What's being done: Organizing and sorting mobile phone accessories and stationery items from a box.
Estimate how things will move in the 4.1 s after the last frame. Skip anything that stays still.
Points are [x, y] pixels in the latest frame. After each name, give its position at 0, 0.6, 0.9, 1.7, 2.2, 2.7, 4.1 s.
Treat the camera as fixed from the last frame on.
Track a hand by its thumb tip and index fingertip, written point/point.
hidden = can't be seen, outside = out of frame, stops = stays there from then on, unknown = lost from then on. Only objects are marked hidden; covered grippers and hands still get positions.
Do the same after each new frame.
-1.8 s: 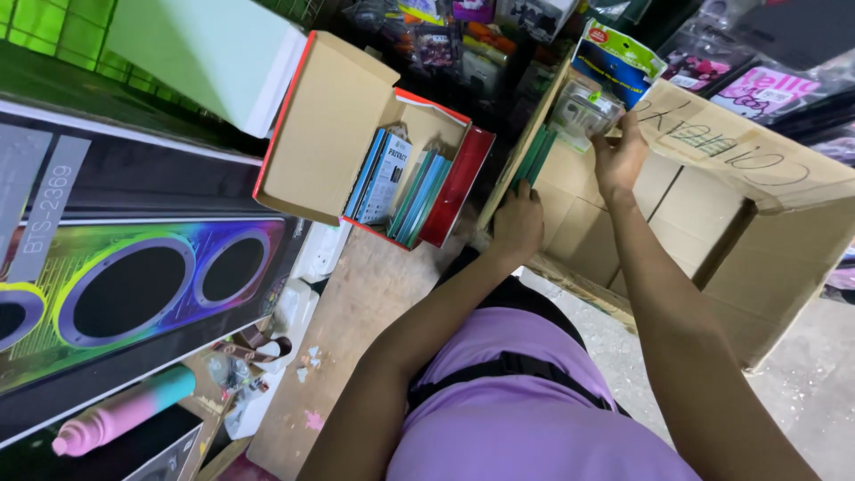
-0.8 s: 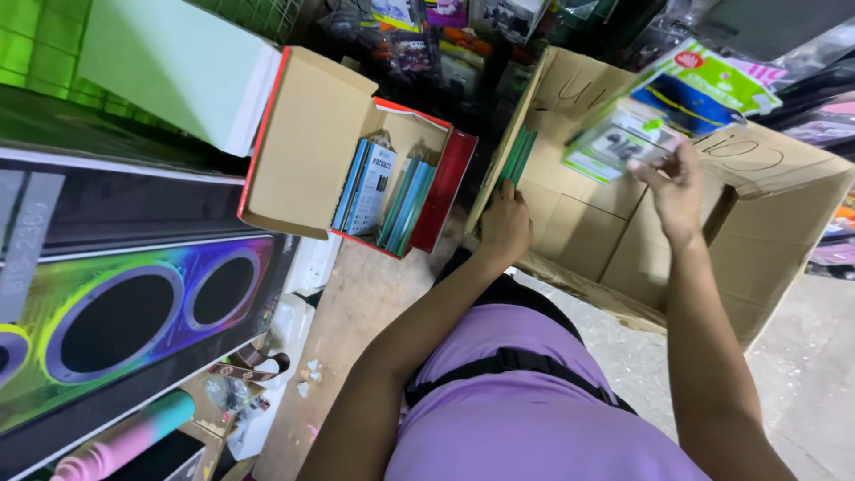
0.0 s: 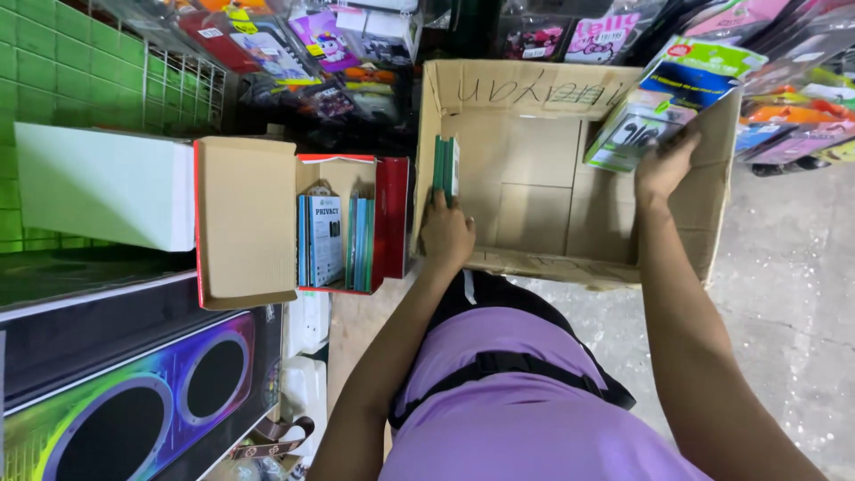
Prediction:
thin green screen protector pack: hidden hidden hidden hidden hidden [344, 230] [475, 146]
stack of blue screen protector packs: [359, 242] [359, 242] [359, 242] [348, 223] [345, 225] [317, 239] [309, 239]
left hand: [470, 220]/[452, 198] [468, 220]/[448, 200] [467, 221]/[449, 201] [351, 254]/[347, 235] [354, 266]/[338, 244] [348, 261]/[341, 243] [469, 194]/[461, 166]
right hand: [653, 139]/[691, 115] [573, 180]/[564, 158] [593, 174]/[589, 145] [423, 219]/[411, 208] [389, 244]/[375, 230] [390, 241]/[378, 231] [471, 167]/[490, 135]

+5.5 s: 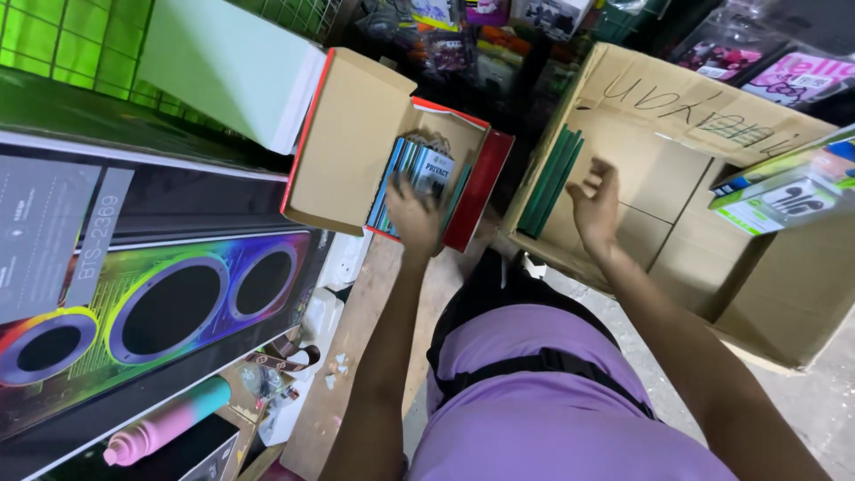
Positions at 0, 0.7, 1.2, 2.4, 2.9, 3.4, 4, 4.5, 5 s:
thin green screen protector pack: [457, 195] [457, 195] [444, 211] [624, 167] [578, 173] [574, 189] stops
stack of blue screen protector packs: [417, 179] [426, 185] [436, 186] [456, 201] [456, 201] [456, 201] [456, 201] [456, 201] [459, 181]
left hand: [430, 190]/[407, 166] [426, 212]/[406, 195] [429, 216]/[419, 203] [610, 210]/[609, 180] [576, 219]/[581, 203] [586, 164]/[588, 152] [565, 172]/[573, 160] [530, 170]/[537, 156] [455, 213]/[455, 192]
right hand: [568, 186]/[593, 159] [439, 238]/[427, 210] [440, 244]/[434, 216] [631, 171]/[632, 149] [582, 178]/[581, 165] [582, 179]/[593, 165] [569, 152]/[580, 133] [567, 152]/[598, 123] [585, 141]/[606, 114]

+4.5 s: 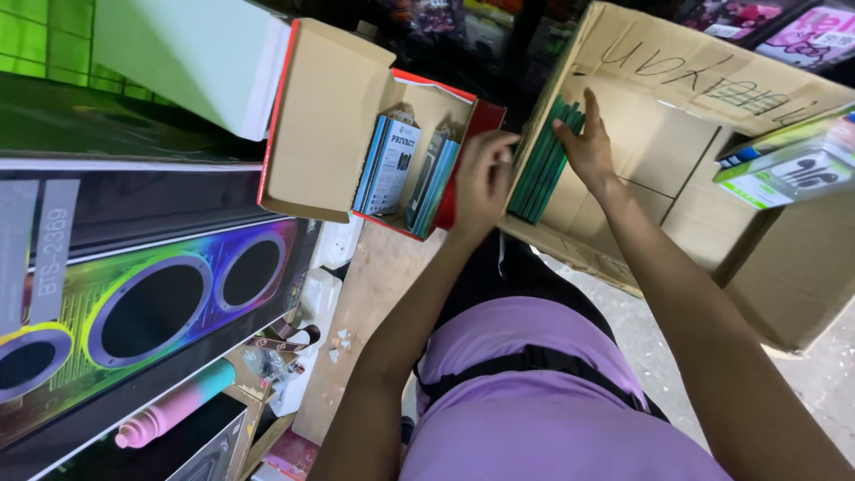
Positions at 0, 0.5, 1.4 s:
stack of blue screen protector packs: [433, 184] [437, 160] [426, 168]
left hand: [508, 151]/[515, 135] [435, 195]/[433, 173] [413, 205]/[404, 166]
right hand: [555, 120]/[589, 85] [571, 112]/[594, 80] [499, 177]/[500, 158]

